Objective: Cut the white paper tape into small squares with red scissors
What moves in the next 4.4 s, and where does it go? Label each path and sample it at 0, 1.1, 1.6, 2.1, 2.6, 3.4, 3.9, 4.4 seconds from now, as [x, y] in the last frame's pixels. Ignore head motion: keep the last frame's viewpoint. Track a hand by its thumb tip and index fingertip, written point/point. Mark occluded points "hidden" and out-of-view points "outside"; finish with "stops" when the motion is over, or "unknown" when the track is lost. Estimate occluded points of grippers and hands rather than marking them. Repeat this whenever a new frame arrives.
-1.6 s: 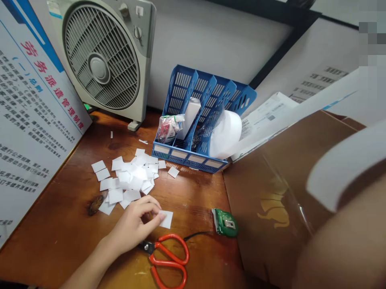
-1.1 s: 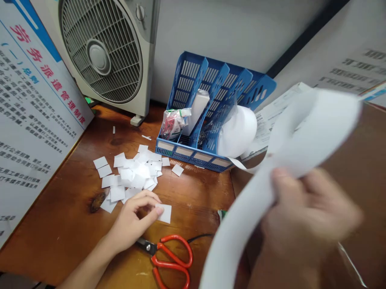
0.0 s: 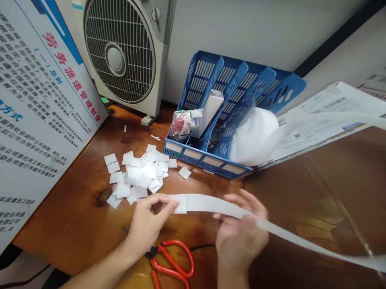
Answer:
red-handled scissors: [164, 260] [164, 260] [164, 260] [164, 260] [159, 255] hidden hidden [177, 251]
long white paper tape strip: [265, 225] [229, 247] [216, 244] [277, 217] [258, 204] [254, 199] [251, 196] [251, 197]
small white paper square: [180, 206] [181, 205] [179, 206] [160, 206] [161, 201] [154, 192] [164, 204] [165, 210]
left hand: [178, 201]/[176, 208] [180, 199]/[181, 200] [181, 204]/[182, 203] [163, 202]/[161, 206] [163, 197]/[161, 202] [156, 189]/[153, 192] [163, 203]/[163, 202] [164, 209]/[164, 208]
right hand: [242, 208]/[240, 193] [189, 202]/[181, 208] [182, 204]/[175, 207] [346, 264]/[283, 207] [174, 275]/[161, 246] unknown

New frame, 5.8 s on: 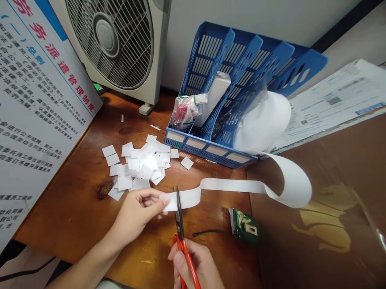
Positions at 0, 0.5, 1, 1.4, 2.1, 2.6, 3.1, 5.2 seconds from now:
red-handled scissors: [182, 242] [176, 240] [171, 237] [167, 235] [167, 235] [167, 235] [167, 235] hidden
long white paper tape strip: [262, 188] [263, 188] [263, 188] [265, 189] [276, 204] [275, 202] [280, 206] [268, 202]
small white paper square: [171, 201] [167, 201] [138, 165] [138, 161] [178, 196] [182, 200] [180, 204] [173, 202]
small white paper square: hidden [169, 201] [139, 174] [142, 172] stops
left hand: [173, 202]/[172, 199] [167, 198]/[165, 199] [138, 163]/[134, 178] [135, 162]/[137, 164] [178, 197]/[169, 199] [184, 201]/[181, 197] [183, 200]/[182, 199] [174, 200]/[170, 200]

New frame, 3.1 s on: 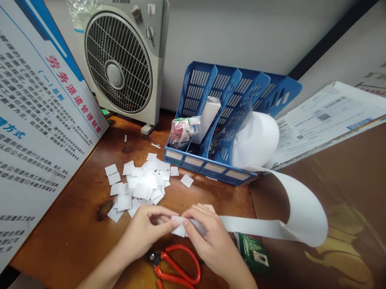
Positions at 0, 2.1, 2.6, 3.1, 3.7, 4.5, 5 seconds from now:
red-handled scissors: [169, 263] hidden hidden hidden [185, 277] [179, 285] [173, 273]
long white paper tape strip: [279, 230] [265, 225] [265, 224] [264, 224] [264, 225] [264, 234] [270, 240]
small white paper square: [179, 226] [171, 223] [173, 223] [174, 223] [173, 223] [146, 201] [144, 184]
left hand: [182, 222]/[182, 221] [172, 221]/[169, 221] [173, 220]/[173, 223] [173, 221]/[172, 223] [173, 219]/[172, 223] [146, 201]/[145, 205] [142, 186]/[142, 195]

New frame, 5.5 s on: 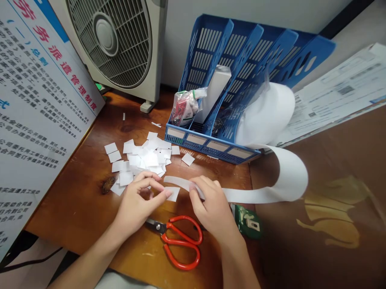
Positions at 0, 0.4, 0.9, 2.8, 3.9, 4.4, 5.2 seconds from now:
red-handled scissors: [173, 236] [173, 236] [173, 236] hidden hidden hidden [165, 236]
small white paper square: [173, 193] [179, 192] [180, 200] [171, 197] [174, 199] [173, 198] [147, 166]
left hand: [171, 191]/[166, 196] [178, 190]/[169, 186] [182, 196]/[180, 196] [171, 193]/[172, 195] [174, 197]/[174, 197] [174, 197]/[172, 197] [145, 171]/[145, 170]
right hand: [193, 186]/[188, 191] [200, 193]/[196, 201] [185, 193]/[185, 203] unknown

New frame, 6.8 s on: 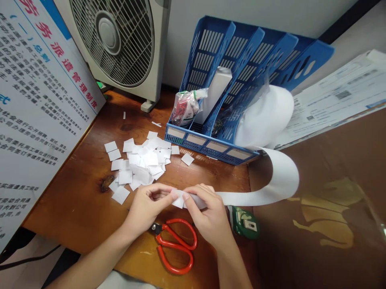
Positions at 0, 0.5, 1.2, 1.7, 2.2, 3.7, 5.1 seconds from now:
red-handled scissors: [168, 238] [168, 238] hidden hidden [188, 244] [185, 240] [186, 240]
long white paper tape strip: [264, 195] [264, 199] [257, 195] stops
small white paper square: [178, 199] [172, 195] [167, 190] [174, 199] [178, 203] stops
left hand: [179, 194]/[178, 192] [173, 191]/[174, 192] [168, 186]/[169, 187] [174, 194]/[174, 194] [177, 199]/[178, 197] stops
right hand: [185, 194]/[183, 199] [192, 211]/[187, 207] unknown

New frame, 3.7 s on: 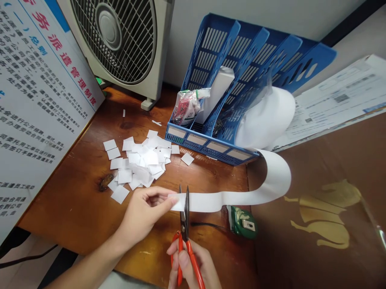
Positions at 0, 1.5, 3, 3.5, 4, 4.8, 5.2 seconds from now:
red-handled scissors: [185, 240] [186, 241] hidden hidden [183, 239] [168, 241] [168, 241]
long white paper tape strip: [259, 195] [259, 195] [257, 195] [258, 195] [262, 197] [266, 205] [267, 208]
small white paper square: [179, 202] [179, 203] [179, 203] [177, 201] [166, 191] [146, 167] [141, 154]
small white paper square: hidden hidden hidden hidden [168, 191] [144, 176] [144, 168]
left hand: [178, 198]/[179, 197] [178, 199]/[179, 198] [177, 200]/[179, 197] [177, 197]/[177, 195] [164, 187]/[164, 186] [143, 162]/[145, 164] [138, 156]/[141, 154]

